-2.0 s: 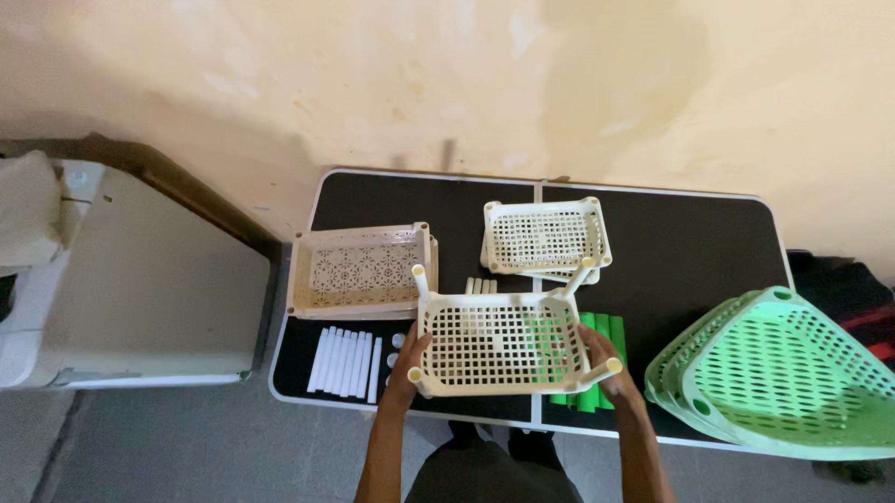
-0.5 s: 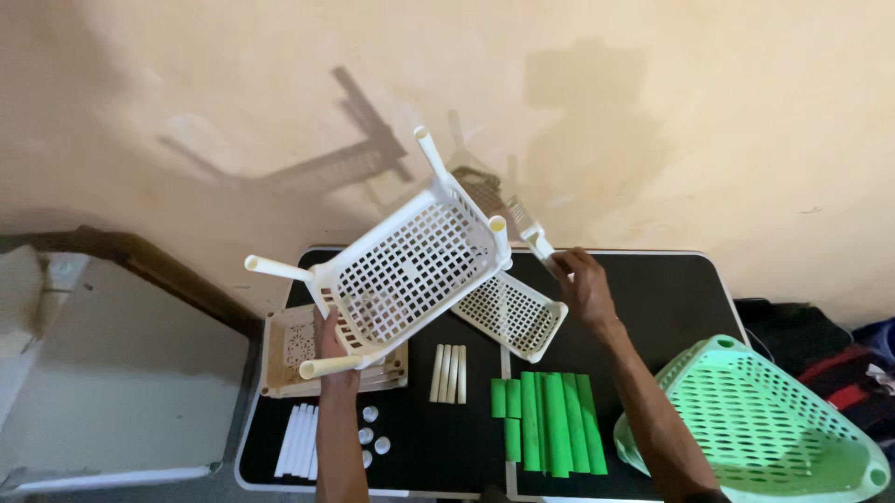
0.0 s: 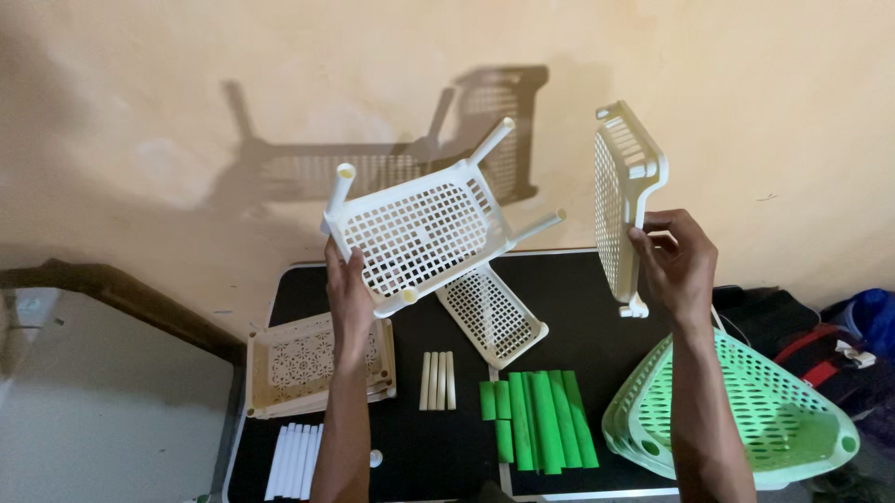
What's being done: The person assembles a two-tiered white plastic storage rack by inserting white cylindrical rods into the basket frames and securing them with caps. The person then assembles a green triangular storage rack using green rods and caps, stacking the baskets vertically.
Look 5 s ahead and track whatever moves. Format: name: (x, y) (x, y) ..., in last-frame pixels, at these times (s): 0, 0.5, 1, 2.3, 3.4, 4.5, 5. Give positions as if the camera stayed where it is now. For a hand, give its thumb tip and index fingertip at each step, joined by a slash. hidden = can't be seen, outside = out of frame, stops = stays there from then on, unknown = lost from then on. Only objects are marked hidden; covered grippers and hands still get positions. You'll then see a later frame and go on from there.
white lattice tray with legs and posts: (417, 235) (439, 260) (446, 320) (498, 342) (515, 320) (498, 360) (524, 376)
white lattice tray: (625, 207) (630, 279) (611, 250) (608, 274) (630, 289) (595, 353) (613, 349)
left hand: (354, 253)/(336, 232) (409, 228)/(405, 220) (430, 232)/(423, 243) (515, 262)/(526, 237) (527, 289)/(518, 270) (526, 390)/(520, 368) (546, 406)/(542, 392)
right hand: (633, 231)/(640, 223) (648, 242)/(677, 189) (547, 268)/(529, 228) (560, 260)/(581, 197) (540, 295)/(547, 248) (535, 279)/(523, 286) (544, 273)/(542, 268)

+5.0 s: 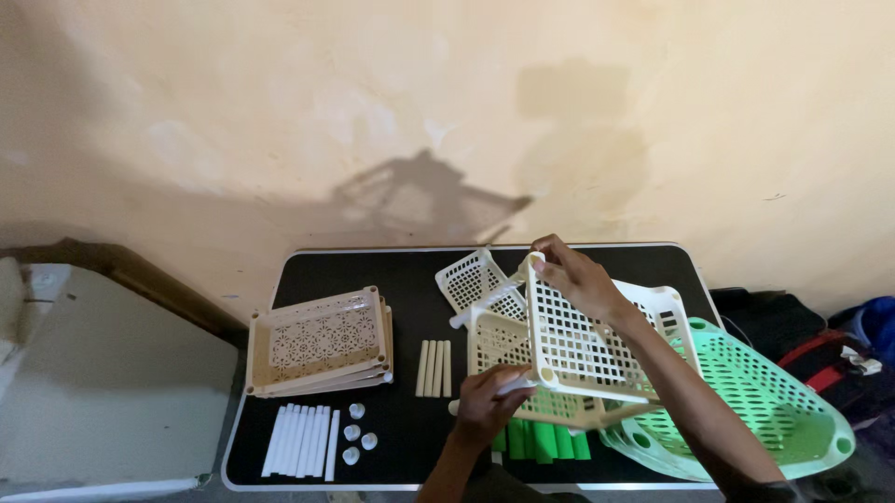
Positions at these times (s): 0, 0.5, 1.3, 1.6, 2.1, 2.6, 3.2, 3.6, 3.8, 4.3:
white lattice tray with legs and posts: (515, 363) (514, 364) (505, 357) (505, 363) (482, 345) (469, 358) (454, 327) (464, 324) (462, 306) (434, 267)
white lattice tray: (604, 338) (597, 339) (582, 337) (571, 331) (555, 310) (561, 318) (534, 299) (544, 314) (542, 303) (524, 250)
left hand: (536, 393)/(532, 379) (538, 395)/(533, 375) (536, 395)/(530, 375) (523, 376)/(513, 352) (513, 349)/(498, 334) (509, 358)/(506, 331) (522, 349)/(515, 332) (549, 380)/(548, 363) (535, 354)/(537, 345) (504, 276)/(496, 258)
right hand: (537, 263)/(536, 258) (537, 265)/(521, 253) (528, 265)/(507, 273) (514, 259)/(508, 241) (522, 348)/(516, 304) (523, 357)/(514, 305) (535, 279)/(528, 242) (511, 264)/(515, 254) (516, 263)/(523, 249) (527, 276)/(535, 242)

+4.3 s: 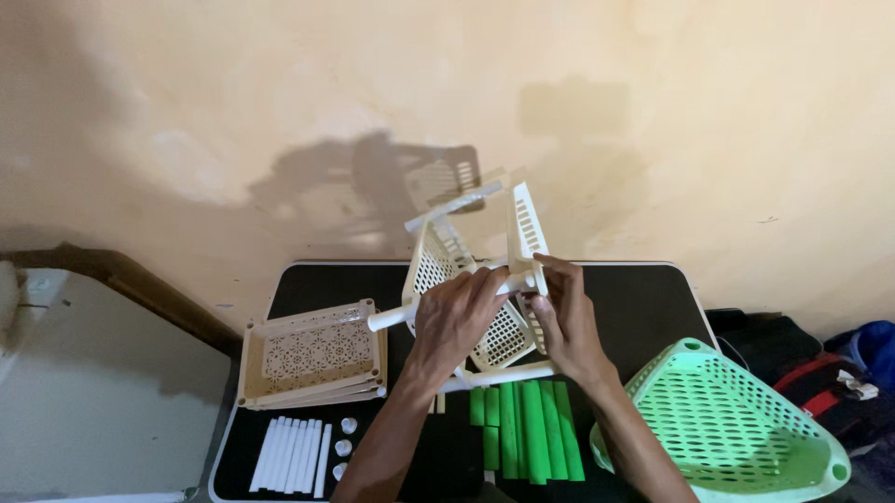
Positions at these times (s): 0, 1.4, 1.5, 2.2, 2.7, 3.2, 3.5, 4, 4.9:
white lattice tray with legs and posts: (439, 279) (481, 333) (479, 338) (483, 375) (475, 351) (473, 370) (450, 336) (475, 360) (461, 394)
white lattice tray: (529, 265) (570, 350) (569, 352) (574, 365) (562, 339) (557, 356) (547, 333) (555, 360) (540, 392)
left hand: (508, 290)/(501, 272) (563, 441)/(562, 436) (556, 450)/(560, 445) (520, 315)/(518, 278) (524, 317)/(526, 289) (523, 329)/(519, 302) (530, 355)/(522, 330) (540, 429)/(543, 406) (512, 347)/(520, 318)
right hand: (531, 291)/(540, 258) (561, 263)/(569, 247) (560, 265)/(566, 253) (533, 310)/(543, 280) (540, 306)/(543, 292) (539, 326)/(542, 305) (561, 301)/(557, 261) (537, 318)/(537, 300) (522, 353)/(520, 322)

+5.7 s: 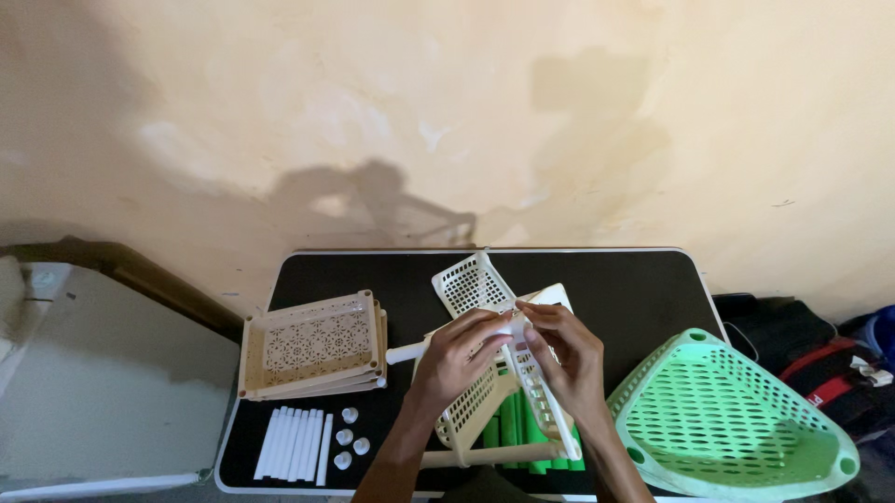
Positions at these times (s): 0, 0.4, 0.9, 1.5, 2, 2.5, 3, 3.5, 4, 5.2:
white lattice tray with legs and posts: (468, 391) (497, 367) (504, 379) (501, 396) (516, 364) (507, 337) (502, 296) (530, 369) (483, 340) (267, 469)
white lattice tray: (543, 374) (504, 287) (493, 287) (493, 302) (521, 279) (509, 270) (534, 299) (524, 374) (489, 336) (238, 460)
left hand: (508, 345)/(509, 321) (395, 287)/(390, 268) (390, 293)/(392, 273) (411, 309)/(401, 282) (440, 293)/(434, 260) (438, 314)/(437, 297) (428, 370)/(415, 330) (462, 325)/(462, 305) (413, 315)/(414, 321) outside
right hand: (527, 333)/(519, 314) (649, 291)/(644, 265) (581, 308)/(598, 259) (570, 315)/(582, 287) (601, 294)/(612, 270) (594, 292)/(609, 264) (618, 276)/(624, 268) (526, 292)/(518, 274) (541, 313)/(540, 307) (446, 364)/(455, 366)

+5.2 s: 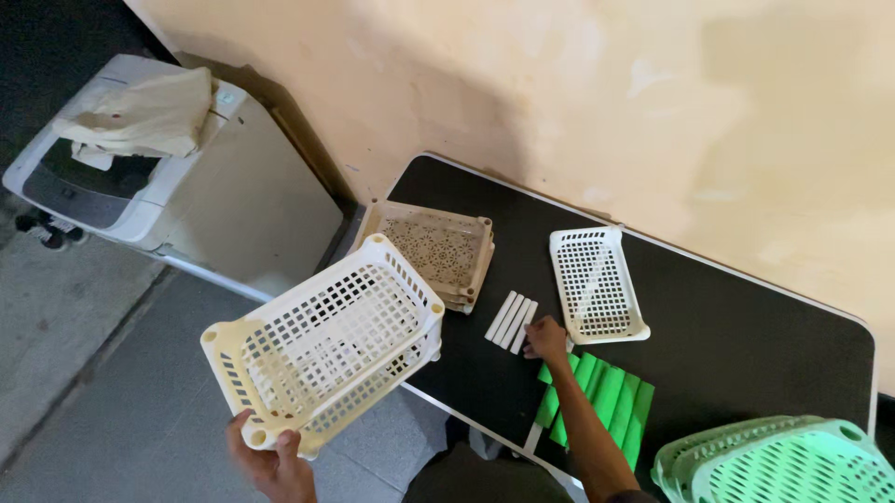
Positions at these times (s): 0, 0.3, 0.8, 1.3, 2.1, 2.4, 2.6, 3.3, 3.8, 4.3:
white lattice tray with legs and posts: (343, 356) (340, 374) (455, 284) (590, 277) (506, 280) (521, 288) (548, 313) (495, 303) (535, 280) (533, 271)
white lattice tray: (322, 340) (322, 356) (445, 254) (633, 240) (611, 281) (625, 300) (655, 340) (609, 347) (654, 340) (650, 320)
white cylindrical rod: (524, 327) (526, 328) (708, 249) outside outside outside outside outside outside outside
left hand: (287, 429)/(246, 415) (277, 446)/(236, 428) (382, 322)/(352, 293) (567, 275)/(559, 236) (607, 308)/(616, 257) (610, 308)/(619, 251) (628, 329)/(641, 260) (625, 351)/(661, 289) (631, 371)/(676, 311) (638, 382)/(673, 314)
right hand: (522, 322)/(529, 327) (518, 327)/(526, 335) (659, 252)/(672, 240) (747, 320)/(782, 302) (703, 323)/(723, 301) (708, 321)/(730, 301) (693, 334)/(710, 314) (729, 376)/(709, 343) (706, 378)/(705, 353) (712, 401)/(703, 365)

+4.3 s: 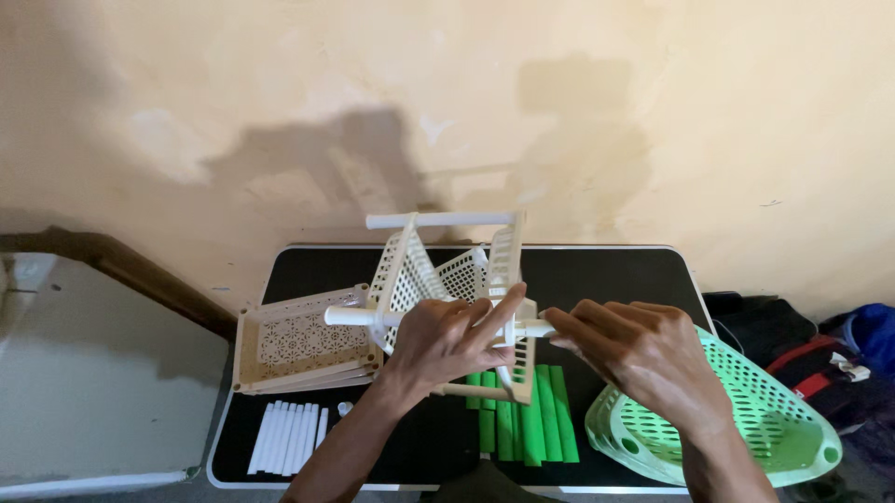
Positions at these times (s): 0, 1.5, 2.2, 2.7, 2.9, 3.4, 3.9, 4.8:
white lattice tray with legs and posts: (406, 293) (476, 337) (464, 257) (413, 253) (318, 274) (218, 399) (235, 386) (464, 262)
white lattice tray: (509, 300) (496, 313) (513, 243) (421, 232) (312, 258) (207, 394) (227, 377) (504, 240)
white cylindrical rod: (557, 328) (412, 258) (500, 120) (342, 103) (170, 138) outside (39, 290) (529, 101)
white cylindrical rod: (415, 363) (415, 363) (415, 363) (415, 363) (415, 363) (415, 363) (425, 344) (707, 259)
left hand: (521, 356)/(519, 287) (410, 273)/(399, 237) (510, 338)/(491, 293) (427, 348)/(400, 324) (330, 381)/(302, 366) outside outside/(210, 497) (470, 298)/(458, 271)
right hand: (568, 343)/(552, 318) (548, 293)/(531, 285) (555, 269)/(544, 257) (534, 267)/(516, 260) (474, 299)/(466, 296) (424, 358)/(442, 367) (435, 343)/(442, 347) (581, 273)/(593, 250)

